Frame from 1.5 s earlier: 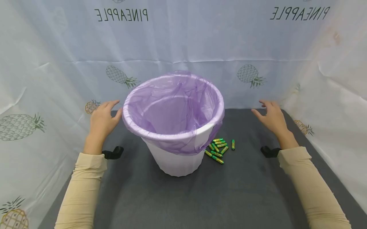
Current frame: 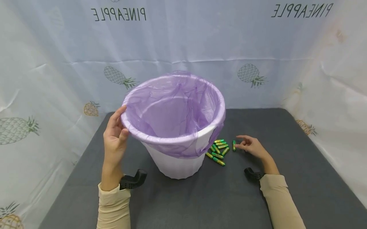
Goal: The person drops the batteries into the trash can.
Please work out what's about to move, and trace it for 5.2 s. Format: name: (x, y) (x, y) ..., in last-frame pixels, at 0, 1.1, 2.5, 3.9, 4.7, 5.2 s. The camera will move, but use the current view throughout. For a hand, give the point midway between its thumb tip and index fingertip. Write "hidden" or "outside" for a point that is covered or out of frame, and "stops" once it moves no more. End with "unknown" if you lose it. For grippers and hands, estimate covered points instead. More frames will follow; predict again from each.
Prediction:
green and gold battery: (234, 146) (234, 145) (230, 123) (221, 92) (208, 95) hidden
left hand: (125, 118) (121, 107) (122, 109) (125, 113) stops
right hand: (238, 143) (235, 148) (231, 125) (222, 93) (211, 93) (218, 94)

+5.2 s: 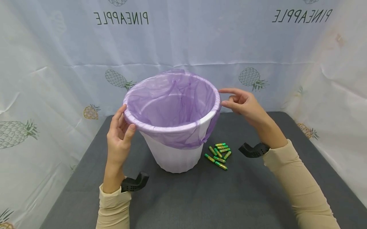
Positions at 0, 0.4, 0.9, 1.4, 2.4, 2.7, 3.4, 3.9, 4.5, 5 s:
green and gold battery: (221, 144) (221, 144) (221, 144) (221, 144) (221, 144) (221, 144) (221, 144) (221, 143) (222, 139) (224, 133)
right hand: (221, 97) (230, 104) (231, 118) (230, 130) (226, 141) (225, 142) (224, 144) (225, 144) (227, 141) (229, 135)

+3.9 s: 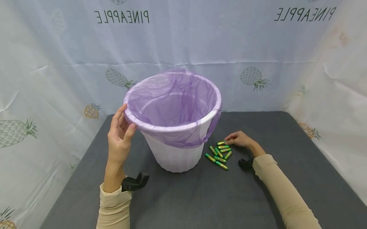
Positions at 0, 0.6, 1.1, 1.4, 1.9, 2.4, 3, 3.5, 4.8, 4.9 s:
green and gold battery: (221, 143) (222, 139) (224, 133) (225, 128) (226, 121) (229, 114) (232, 105) (232, 98) (212, 99) (211, 104)
right hand: (226, 143) (228, 140) (230, 134) (232, 130) (233, 123) (237, 116) (241, 107) (241, 99) (219, 96) (219, 95)

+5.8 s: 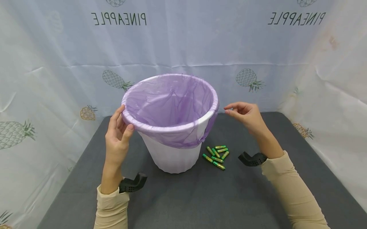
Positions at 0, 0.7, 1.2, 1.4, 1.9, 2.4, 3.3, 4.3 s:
right hand: (227, 111) (229, 127) (229, 138) (228, 139) (229, 148) (231, 154) (231, 159) (233, 156)

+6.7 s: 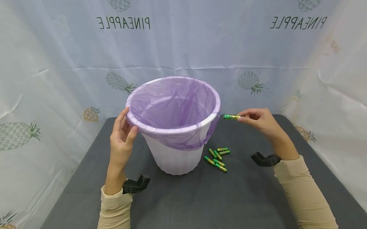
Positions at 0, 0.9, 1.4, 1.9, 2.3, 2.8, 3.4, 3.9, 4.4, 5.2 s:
green and gold battery: (232, 117) (232, 103) (229, 100) (219, 99) (211, 101) hidden hidden hidden hidden hidden
right hand: (240, 119) (242, 106) (238, 103) (227, 100) (219, 100) (217, 100) (230, 110) (231, 122) (231, 134) (230, 146)

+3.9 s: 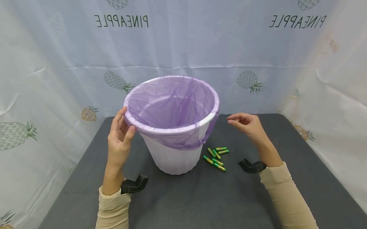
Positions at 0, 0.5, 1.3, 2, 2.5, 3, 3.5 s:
right hand: (230, 122) (230, 133) (229, 146) (230, 152) (229, 155) (229, 155) (232, 150)

